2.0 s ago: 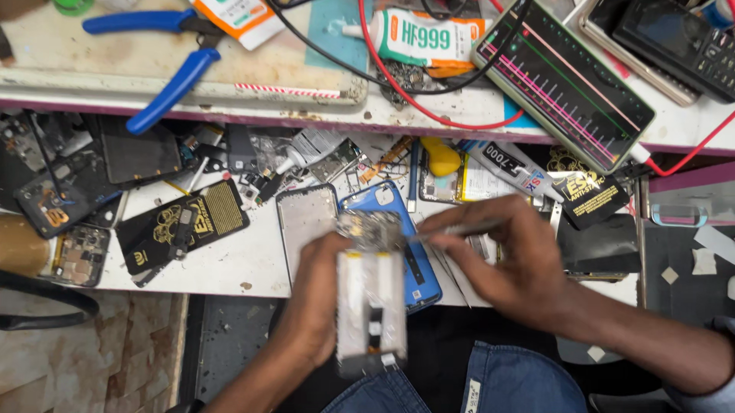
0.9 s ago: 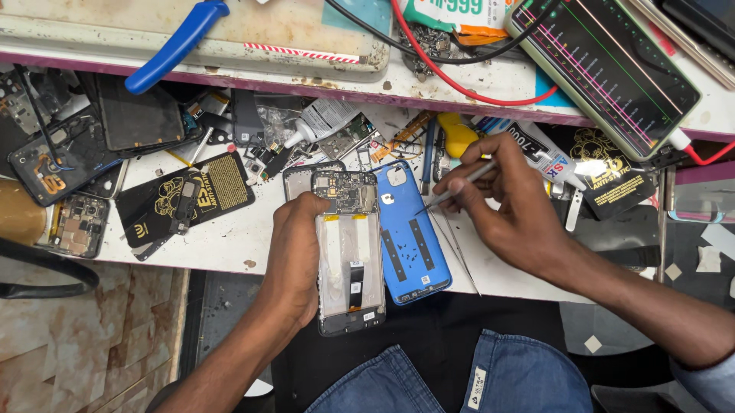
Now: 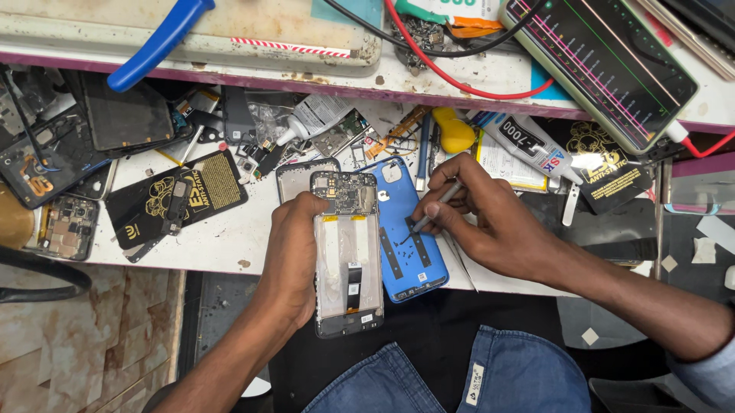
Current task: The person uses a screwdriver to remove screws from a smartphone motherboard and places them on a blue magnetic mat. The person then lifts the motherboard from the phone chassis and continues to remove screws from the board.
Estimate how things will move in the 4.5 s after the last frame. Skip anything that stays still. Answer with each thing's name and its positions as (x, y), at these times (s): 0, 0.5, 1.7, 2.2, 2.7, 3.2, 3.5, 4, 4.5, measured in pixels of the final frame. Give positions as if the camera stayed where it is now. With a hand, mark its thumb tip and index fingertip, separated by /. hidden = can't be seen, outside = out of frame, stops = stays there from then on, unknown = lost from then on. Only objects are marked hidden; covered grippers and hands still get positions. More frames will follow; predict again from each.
opened smartphone chassis with motherboard: (346, 254) (358, 265) (396, 284) (399, 286) (407, 280) (405, 276) (403, 278) (376, 274) (410, 272)
silver precision screwdriver with red cap: (435, 208) (464, 178) (469, 178) (465, 184) (463, 190) (466, 193) (465, 193) (465, 188) (467, 239)
left hand: (321, 203)/(350, 211) (339, 209)/(378, 223) (391, 234)/(400, 235) (384, 229)/(423, 242) (403, 264)/(418, 235) (414, 261)/(423, 236) (409, 259)/(417, 237) (386, 258)/(392, 231) (417, 254)/(419, 227)
right hand: (432, 207)/(436, 194) (456, 176)/(463, 155) (472, 168)/(472, 150) (467, 174)/(463, 157) (466, 178)/(461, 159) (468, 184)/(464, 157) (464, 187)/(460, 162) (459, 181)/(453, 149) (446, 251)/(439, 237)

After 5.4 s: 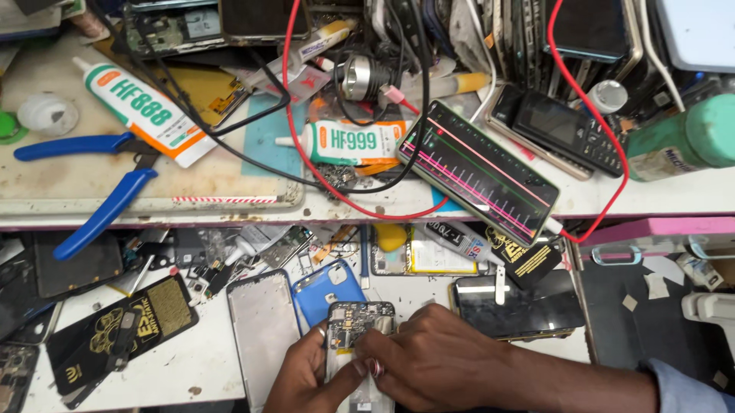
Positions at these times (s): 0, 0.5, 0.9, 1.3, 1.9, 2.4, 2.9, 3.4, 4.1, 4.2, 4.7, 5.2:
opened smartphone chassis with motherboard: (361, 379) (359, 382) (365, 380) (362, 377) (362, 382) (366, 385) (379, 389) (385, 390) (384, 392) (384, 392) (380, 389) (376, 385)
silver precision screwdriver with red cap: (377, 371) (419, 321) (392, 345) (426, 323) (399, 291) (404, 287) (397, 339) (413, 338) (403, 342) (406, 346) (407, 347) (426, 327)
left hand: (364, 364)/(364, 321) (360, 364)/(360, 324) (364, 363)/(362, 323) (356, 368)/(361, 322) (359, 361)/(365, 325) (362, 364)/(370, 328) (369, 392)/(376, 330) (374, 393)/(382, 333) (373, 395)/(383, 334) (373, 396)/(383, 334) (365, 371)/(379, 335) (350, 350)/(371, 334)
right hand: (382, 375)/(377, 351) (382, 330)/(384, 324) (379, 362)/(368, 339) (394, 309)/(390, 307) (407, 279)/(410, 265) (413, 271)/(411, 261) (367, 357)/(359, 328) (371, 348)/(364, 342) (361, 350)/(356, 334) (361, 352)/(355, 334) (369, 348)/(358, 328) (393, 305)/(383, 300)

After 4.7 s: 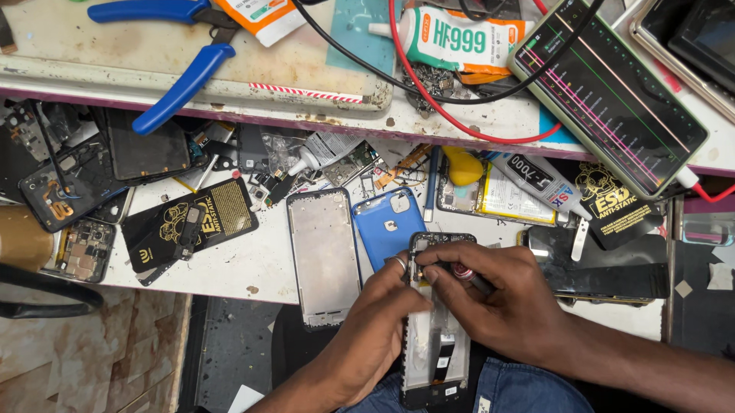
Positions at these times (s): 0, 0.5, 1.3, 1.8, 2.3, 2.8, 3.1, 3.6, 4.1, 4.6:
opened smartphone chassis with motherboard: (439, 319) (433, 314) (421, 303) (421, 303) (435, 319) stops
silver precision screwdriver with red cap: (478, 282) (505, 265) (504, 234) (502, 232) (495, 215) (488, 216) (484, 218) (485, 218) (489, 218) (494, 219)
left hand: (425, 299)/(442, 266) (411, 275)/(433, 263) (395, 263)/(414, 253) (393, 263)/(407, 246) (412, 279)/(434, 272) (419, 283)/(442, 281) (418, 283)/(442, 283) (421, 281)/(443, 283) (422, 277)/(442, 285) (423, 275)/(443, 288)
right hand: (434, 276)/(424, 254) (471, 236)/(456, 229) (504, 224)/(519, 192) (501, 219)/(514, 191) (503, 199)/(499, 177) (498, 202)/(493, 177) (494, 205)/(490, 178) (496, 206)/(492, 180) (495, 208)/(496, 182) (499, 211)/(501, 181)

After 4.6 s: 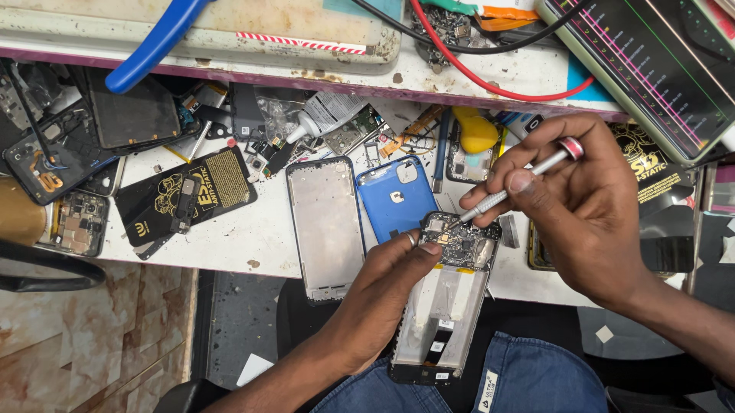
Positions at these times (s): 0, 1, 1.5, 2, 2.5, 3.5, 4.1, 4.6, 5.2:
opened smartphone chassis with motherboard: (446, 297) (441, 298) (439, 299) (433, 298) (434, 302) (436, 288) (418, 290) (414, 284) (428, 271)
silver precision screwdriver with red cap: (513, 187) (530, 248) (519, 265) (508, 260) (497, 255) hidden hidden hidden outside
left hand: (431, 249)/(452, 262) (432, 250)/(450, 267) (433, 253)/(445, 271) (430, 248)/(449, 265) (431, 259)/(438, 276) (421, 274)/(416, 250) (411, 265)/(425, 250) (407, 253)/(418, 241) (414, 257)/(422, 246)
right hand: (520, 177)/(523, 144) (509, 255)/(543, 227) (490, 273)/(518, 249) (476, 280)/(474, 276) (472, 271)/(484, 232) (476, 292)/(492, 258) (463, 290)/(473, 259) (459, 288)/(461, 267) outside

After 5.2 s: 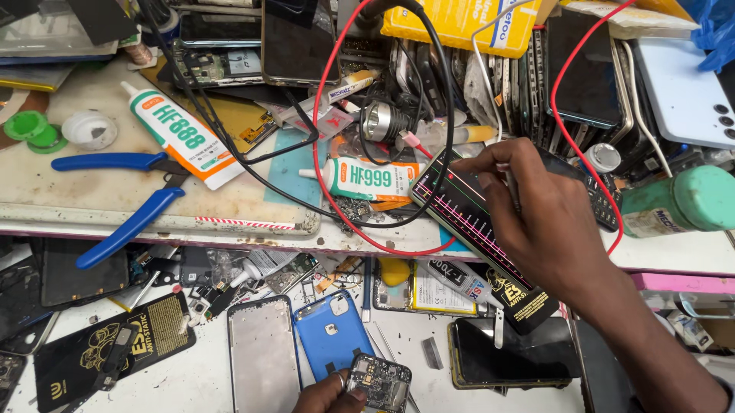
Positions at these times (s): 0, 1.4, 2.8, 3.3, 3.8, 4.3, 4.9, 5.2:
opened smartphone chassis with motherboard: (374, 404) (374, 411) outside (290, 382) stops
silver precision screwdriver with red cap: (513, 189) (552, 263) (423, 370) (398, 328) (376, 343) (375, 342) (373, 343) (379, 337)
left hand: (359, 390)/(367, 378) (357, 390)/(367, 379) (359, 406)/(377, 379) (275, 348)/(295, 337) (279, 352)/(298, 338) stops
right hand: (489, 179)/(484, 164) (541, 211)/(532, 204) (428, 369)/(444, 350) (396, 321)/(401, 298) (374, 342)/(378, 327) (374, 338)/(376, 322) (373, 338)/(375, 324) (378, 333)/(380, 319)

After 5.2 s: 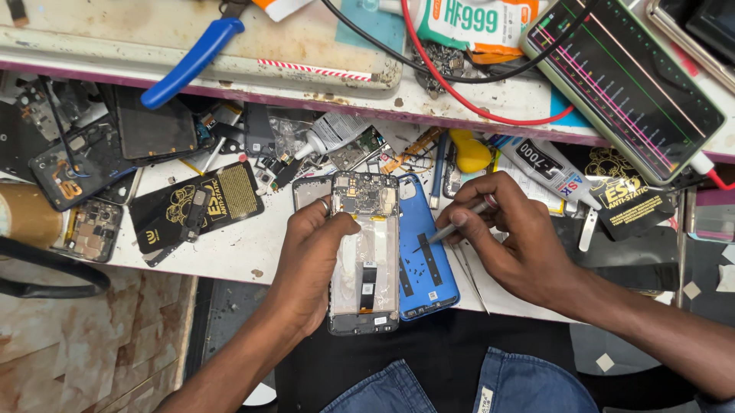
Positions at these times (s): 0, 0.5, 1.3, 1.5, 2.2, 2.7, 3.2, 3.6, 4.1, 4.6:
opened smartphone chassis with motherboard: (364, 254) (368, 255) (372, 253) (369, 255) (356, 261) (356, 261) (360, 266) (368, 267) stops
silver precision screwdriver with red cap: (461, 221) (463, 221) (466, 218) (465, 219) (453, 221) (449, 221) (494, 192) stops
left hand: (355, 223)/(372, 213) (371, 220)/(384, 206) (377, 224)/(390, 205) (381, 221)/(387, 207) (379, 216)/(377, 209) (378, 216)/(377, 211) (383, 223)/(385, 219) (393, 229)/(397, 228) (396, 232)/(399, 229) (394, 236)/(396, 235)
right hand: (460, 216)/(463, 202) (461, 213)/(464, 197) (464, 210)/(466, 194) (459, 217)/(464, 194) (450, 227)/(457, 200) (449, 226)/(453, 198) (494, 192)/(502, 165) (494, 183)/(503, 162) (493, 183)/(504, 162) (487, 188)/(500, 169)

